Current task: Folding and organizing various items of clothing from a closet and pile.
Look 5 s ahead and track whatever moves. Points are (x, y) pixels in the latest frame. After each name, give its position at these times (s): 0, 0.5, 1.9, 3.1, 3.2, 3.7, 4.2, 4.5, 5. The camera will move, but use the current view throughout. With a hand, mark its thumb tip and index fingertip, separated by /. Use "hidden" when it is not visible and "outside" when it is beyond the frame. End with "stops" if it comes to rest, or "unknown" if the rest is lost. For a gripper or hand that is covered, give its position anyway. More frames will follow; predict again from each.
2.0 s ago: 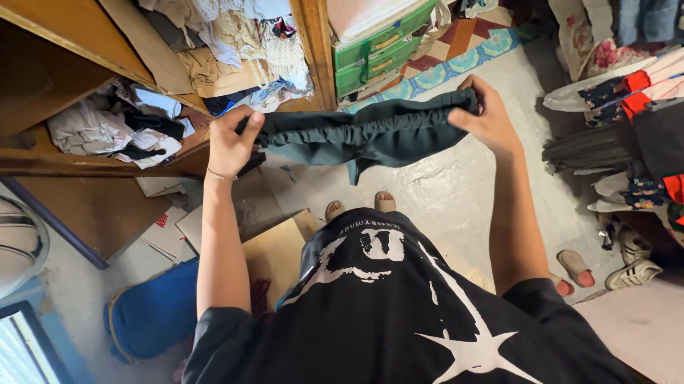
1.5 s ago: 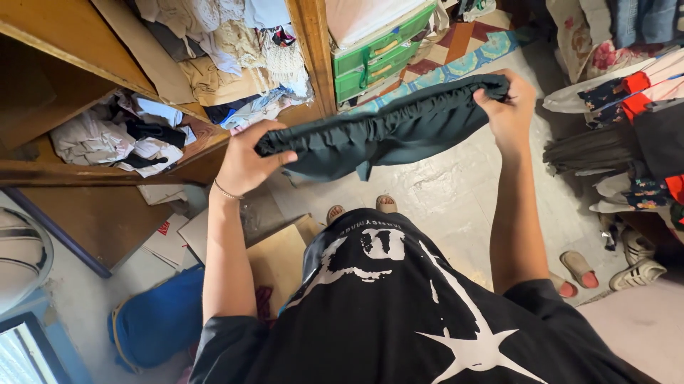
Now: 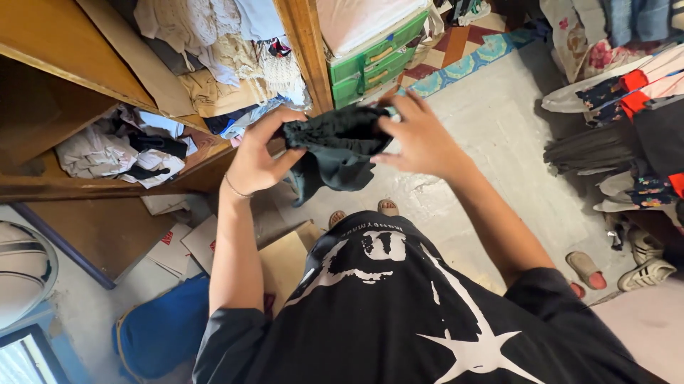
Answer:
dark green pants: (337, 144) (333, 154) (333, 90) (361, 150) (360, 136) (367, 204) (375, 196) (370, 166) (371, 197)
left hand: (301, 150)/(304, 121) (272, 140)/(279, 118) (229, 45)/(219, 14) (315, 165)/(302, 158) (310, 151)/(292, 141) (328, 230)/(330, 228) (332, 219)/(329, 213) (305, 198)/(306, 188) (309, 179)/(334, 182)
right hand: (377, 161)/(382, 131) (380, 154)/(383, 133) (419, 108)/(419, 86) (408, 150)/(419, 116) (412, 140)/(422, 102) (415, 212)/(412, 205) (422, 200)/(415, 191) (440, 178)/(443, 171) (435, 160)/(407, 176)

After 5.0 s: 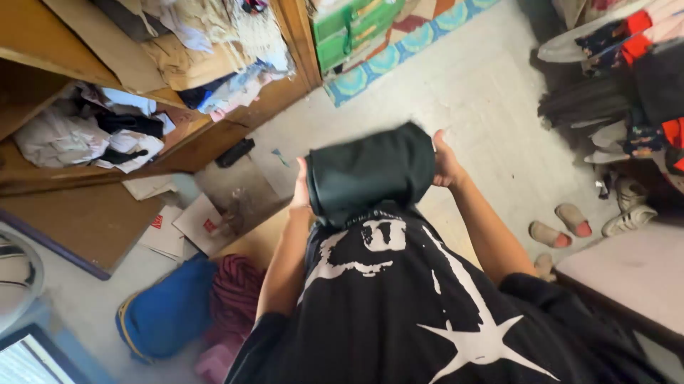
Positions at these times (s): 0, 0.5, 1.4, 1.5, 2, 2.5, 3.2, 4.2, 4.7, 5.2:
dark green pants: (369, 173) (410, 85) (536, 101) (518, 115) (638, 17) outside outside outside hidden hidden
left hand: (304, 159)/(330, 160) (365, 128)/(361, 120) (498, 88)/(488, 89) (499, 88)/(491, 87) outside outside outside outside/(680, 64) (557, 121)/(553, 120) (506, 185)/(503, 181)
right hand: (435, 131)/(406, 149) (457, 142)/(451, 127) (563, 136)/(557, 137) (550, 142)/(551, 143) (656, 71)/(663, 71) outside outside (604, 70)/(606, 81) (509, 76)/(503, 86) (487, 117)/(476, 123)

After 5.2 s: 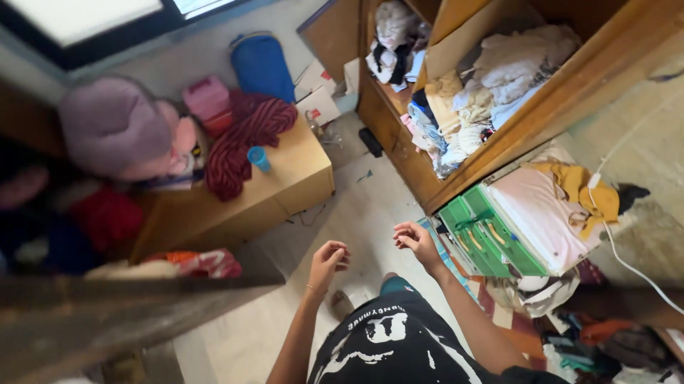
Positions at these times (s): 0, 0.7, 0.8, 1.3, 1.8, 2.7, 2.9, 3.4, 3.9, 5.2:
pale blue-white folded garment: (516, 105) (516, 105) (516, 105) (516, 105) (516, 105) (530, 99) (529, 95) (458, 39) (437, 68) (459, 49)
folded dark blue jeans: hidden (565, 64) (565, 64) (565, 64) (565, 64) (565, 64) (565, 64) (565, 64) (565, 64) (488, 50)
left hand: (342, 251)/(345, 250) (377, 136)/(379, 142) (384, 122)/(386, 128) (411, 69)/(412, 75) (428, 53)/(428, 59) (442, 59)/(441, 65) (444, 55)/(443, 61) (446, 67)/(465, 52) (427, 52)/(435, 59) (441, 60)/(448, 66)
right hand: (400, 237)/(395, 230) (422, 144)/(421, 140) (427, 134)/(426, 130) (467, 80)/(468, 78) (496, 62)/(523, 63) (530, 101)/(553, 106) (537, 92)/(552, 98) (462, 29)/(483, 30) (534, 78)/(542, 72) outside/(534, 4)

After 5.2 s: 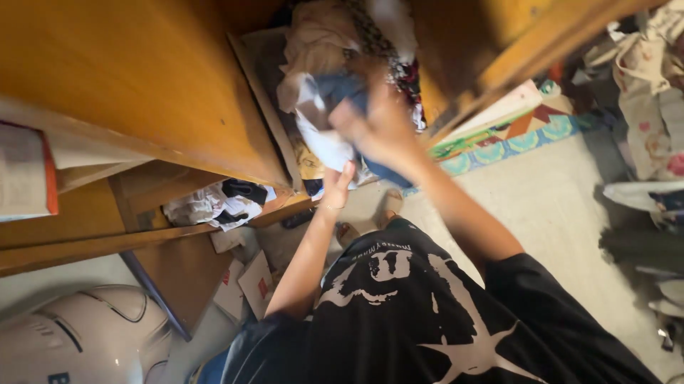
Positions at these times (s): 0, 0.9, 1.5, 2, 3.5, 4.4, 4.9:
folded dark blue jeans: (353, 107) (593, 234) outside outside outside hidden hidden
left hand: (340, 166)/(337, 152) (537, 210)/(553, 228) (681, 197)/(671, 191) outside outside outside outside
right hand: (348, 105)/(384, 59) (631, 250)/(597, 234) outside outside outside outside outside/(678, 303)

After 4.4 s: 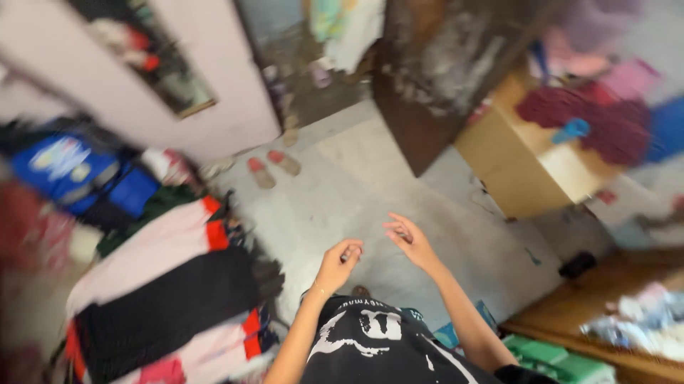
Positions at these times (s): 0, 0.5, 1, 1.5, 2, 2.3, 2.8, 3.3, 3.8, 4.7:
left hand: (356, 250)/(360, 242) (450, 195)/(454, 197) (517, 167)/(520, 170) (631, 187)/(633, 192) outside outside outside outside outside outside
right hand: (392, 233)/(391, 213) (488, 220)/(496, 210) (526, 217)/(536, 214) (653, 238)/(661, 238) outside outside outside outside outside outside

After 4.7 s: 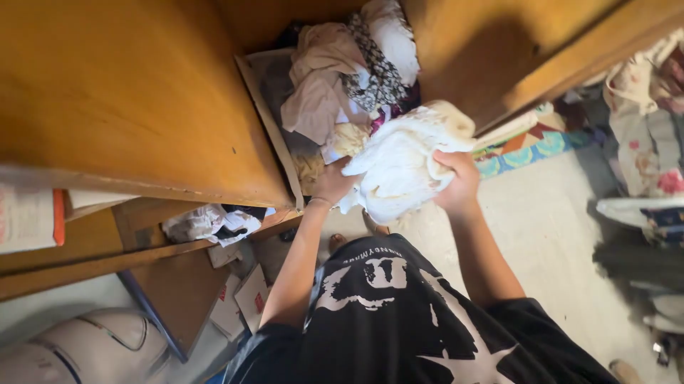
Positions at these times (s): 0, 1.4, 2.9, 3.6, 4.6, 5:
cream-white knit garment: (404, 160) (439, 209) (438, 210) (454, 190) (475, 192) (460, 193)
left hand: (359, 169)/(355, 156) (364, 227)/(353, 230) unknown
right hand: (439, 155)/(435, 125) (564, 144)/(549, 135) (502, 186)/(480, 152) (517, 213)/(474, 165) (513, 181)/(510, 153) (493, 201)/(484, 172)

